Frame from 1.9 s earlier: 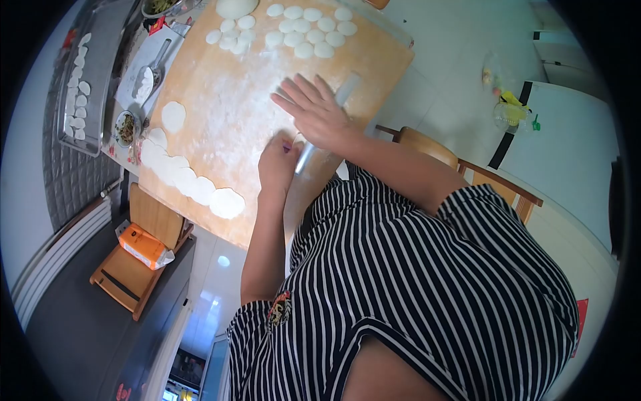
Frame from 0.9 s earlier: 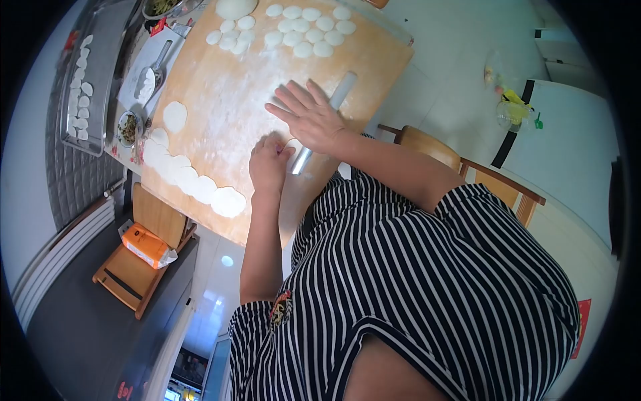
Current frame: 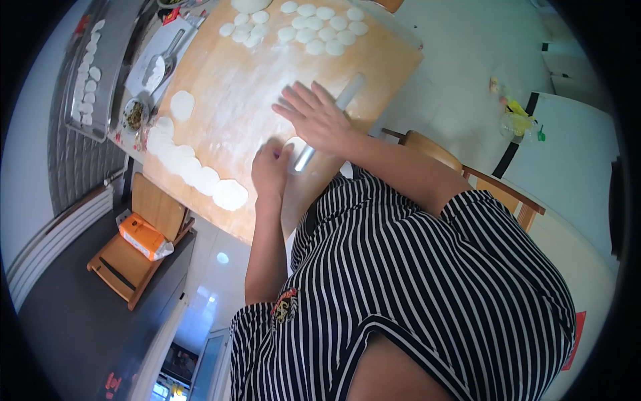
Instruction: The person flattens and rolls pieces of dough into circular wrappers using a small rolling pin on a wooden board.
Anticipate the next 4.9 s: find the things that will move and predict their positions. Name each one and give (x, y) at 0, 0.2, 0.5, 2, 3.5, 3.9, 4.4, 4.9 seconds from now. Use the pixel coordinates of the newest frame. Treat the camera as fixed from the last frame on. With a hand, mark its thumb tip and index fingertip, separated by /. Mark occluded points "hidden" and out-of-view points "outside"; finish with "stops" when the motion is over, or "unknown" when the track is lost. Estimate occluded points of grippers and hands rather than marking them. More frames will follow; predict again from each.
small metal rolling pin: (330, 121) (342, 133) (349, 135) (354, 120) (348, 127) (335, 120) (334, 122) (339, 128)
round piece of white dough: (297, 149) (301, 161) (245, 191) stops
round piece of white dough: (316, 47) (316, 47) (316, 47) (333, 121) (314, 137) (306, 133) (304, 138) (301, 144)
left hand: (289, 148)/(280, 152) (290, 158)/(282, 157) (232, 195)/(229, 191) (325, 112)/(321, 106) (297, 133)/(291, 138) (298, 130)/(286, 132) (290, 138)/(282, 140) (288, 142)/(280, 143)
right hand: (303, 126)/(283, 109) (321, 147)/(303, 130) (335, 149)/(318, 134) (343, 102)/(332, 82) (335, 115)/(322, 94) (317, 105)/(299, 84) (317, 112)/(301, 95) (323, 123)/(307, 106)

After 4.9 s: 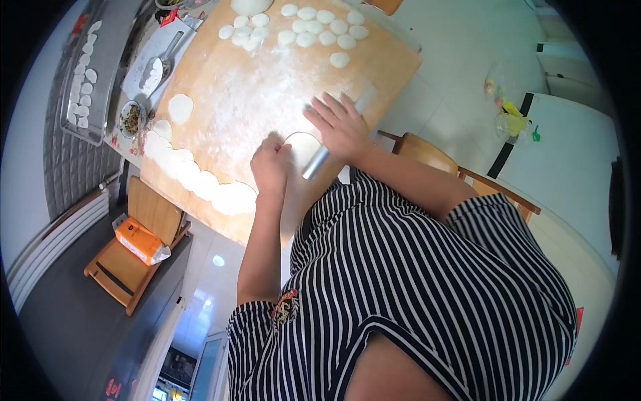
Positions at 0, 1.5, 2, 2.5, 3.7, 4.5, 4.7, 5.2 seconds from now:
small metal rolling pin: (340, 132) (343, 140) (342, 139) (342, 140) (354, 127) (350, 131) (333, 114) (333, 116)
round piece of white dough: (301, 148) (288, 160) (284, 162) (285, 150) (201, 129) stops
round piece of white dough: (340, 60) (340, 60) (340, 60) (340, 60) (317, 110) (325, 136) (318, 129) (314, 130)
left hand: (288, 146)/(280, 147) (274, 159)/(269, 163) (272, 157)/(273, 162) (276, 154)/(271, 154) (313, 109)/(306, 104) (317, 134)/(308, 129) (312, 121)/(307, 119) (309, 128)/(304, 129)
right hand: (323, 128)/(307, 110) (323, 143)/(306, 132) (322, 148)/(302, 136) (326, 159)/(307, 143) (349, 118)/(335, 100) (346, 112)/(331, 91) (308, 92)/(290, 71) (307, 97)/(288, 74)

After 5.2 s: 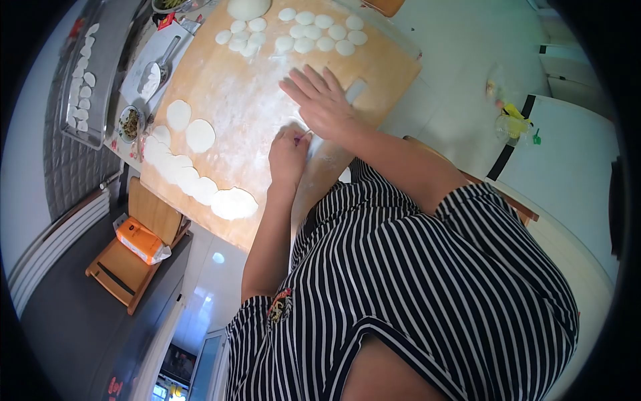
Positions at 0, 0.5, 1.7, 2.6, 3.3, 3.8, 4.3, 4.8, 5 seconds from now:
small metal rolling pin: (330, 125) (329, 127) (345, 145) (331, 141) (334, 145) (336, 146) (342, 147) (350, 138) (350, 134)
round piece of white dough: (311, 138) (307, 138) (302, 156) (297, 156) (296, 164) (294, 167) (233, 146) (207, 145) (207, 145)
left hand: (307, 136)/(301, 137) (301, 139)/(294, 140) (287, 152)/(278, 152) (283, 151)/(274, 150) (282, 161)/(276, 163) (282, 170)/(277, 173) (219, 156)/(213, 151) (248, 45)/(237, 55) (251, 44)/(242, 48)
right hand: (305, 105)/(285, 83) (305, 105)/(288, 86) (337, 138)/(321, 120) (309, 132)/(290, 114) (312, 141)/(291, 123) (313, 147)/(297, 130) (331, 155)/(314, 139) (348, 132)/(334, 114) (350, 126)/(334, 109)

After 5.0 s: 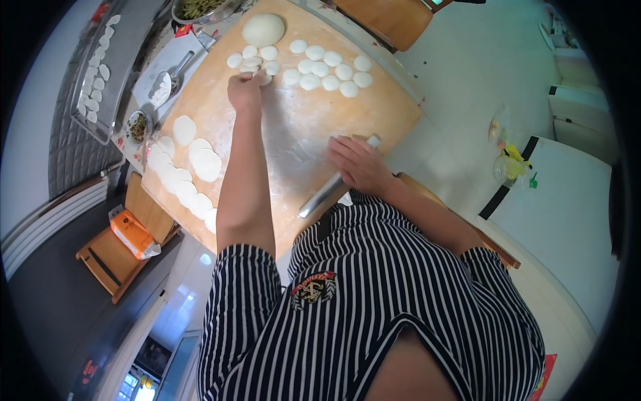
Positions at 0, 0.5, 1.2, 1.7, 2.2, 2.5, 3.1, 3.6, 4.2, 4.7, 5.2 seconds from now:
small metal rolling pin: (340, 176) (329, 152) (322, 154) (323, 163) (323, 167) (317, 166) (310, 163) (309, 166) (315, 182) stops
round piece of white dough: (262, 78) (315, 157) (308, 159) (303, 163) (300, 169) (295, 166) (289, 166) (286, 168) (283, 181) (280, 187) (280, 193)
left hand: (260, 72)/(252, 74) (311, 152)/(306, 150) (305, 148)/(301, 146) (297, 157)/(290, 155) (289, 162)/(282, 160) (288, 171)/(281, 173) (283, 165)/(274, 164) (281, 171)/(271, 167) (269, 177)/(262, 178) (264, 181)/(258, 183) (272, 187)/(266, 185)
right hand: (342, 169)/(329, 151) (312, 124)/(295, 102) (310, 127)/(296, 105) (313, 138)/(300, 116) (316, 143)/(305, 120) (302, 139)/(288, 116) (294, 141)/(279, 118) (290, 145)/(275, 122) (300, 168)/(287, 151) (302, 176)/(285, 159) (294, 180)/(280, 162)

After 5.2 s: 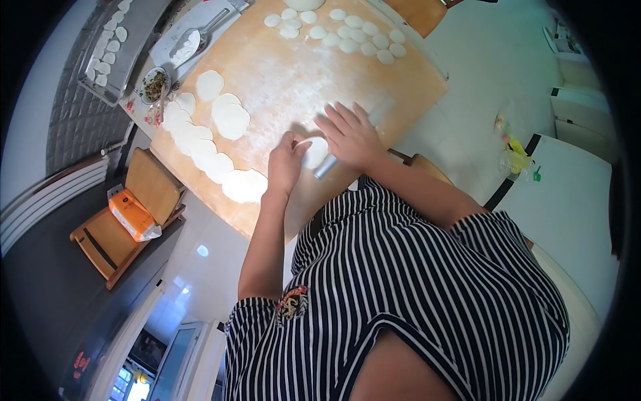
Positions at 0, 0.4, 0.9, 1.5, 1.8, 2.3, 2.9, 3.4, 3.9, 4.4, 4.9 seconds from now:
small metal rolling pin: (354, 138) (364, 141) (368, 136) (350, 98) (359, 124) (347, 123) (351, 133) (347, 134) (344, 134) (337, 134) (338, 135)
round piece of white dough: (312, 152) (238, 127) stops
round piece of white dough: (288, 32) (288, 32) (287, 33) (338, 109) (339, 118) (325, 128) (312, 132) (308, 138) (305, 142) (301, 140) (297, 148)
left hand: (306, 143)/(299, 143) (225, 120)/(217, 115) (290, 34)/(279, 35) (328, 102)/(325, 102) (330, 111)/(330, 102) (315, 122)/(312, 117) (297, 126)/(293, 127) (294, 136)/(288, 137) (287, 141)/(280, 142) (292, 140)/(282, 140) (283, 142)/(277, 142)
right hand: (331, 137)/(319, 116) (352, 146)/(341, 128) (363, 137)/(353, 121) (323, 68)/(319, 53) (360, 103)/(351, 86) (338, 103)/(328, 83) (343, 125)/(333, 103) (337, 126)/(323, 105) (332, 129)/(320, 109) (316, 125)/(302, 106) (314, 127)/(303, 108)

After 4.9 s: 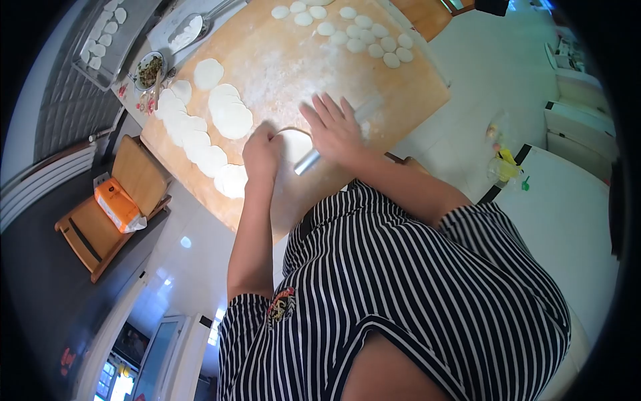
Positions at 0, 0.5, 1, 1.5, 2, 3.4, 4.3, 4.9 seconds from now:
small metal rolling pin: (339, 135) (336, 135) (336, 136) (339, 140) (340, 142) (354, 146) (378, 110) (379, 105)
round piece of white dough: (294, 145) (292, 144) (293, 146) (289, 154) (296, 159) (202, 77) (211, 68) (211, 68)
round piece of white dough: (340, 37) (340, 37) (340, 37) (340, 37) (340, 37) (340, 37) (359, 111) (355, 116)
left hand: (281, 138)/(274, 137) (278, 141)/(271, 140) (281, 143)/(272, 143) (277, 144)/(271, 143) (283, 150)/(275, 150) (206, 88)/(197, 84) (361, 109)/(362, 105) (353, 112)/(348, 104)
right hand: (314, 125)/(305, 105) (308, 125)/(296, 107) (307, 128)/(296, 108) (310, 143)/(299, 122) (314, 154)/(305, 129) (344, 157)/(336, 135) (367, 94)/(359, 80) (357, 81)/(345, 58)

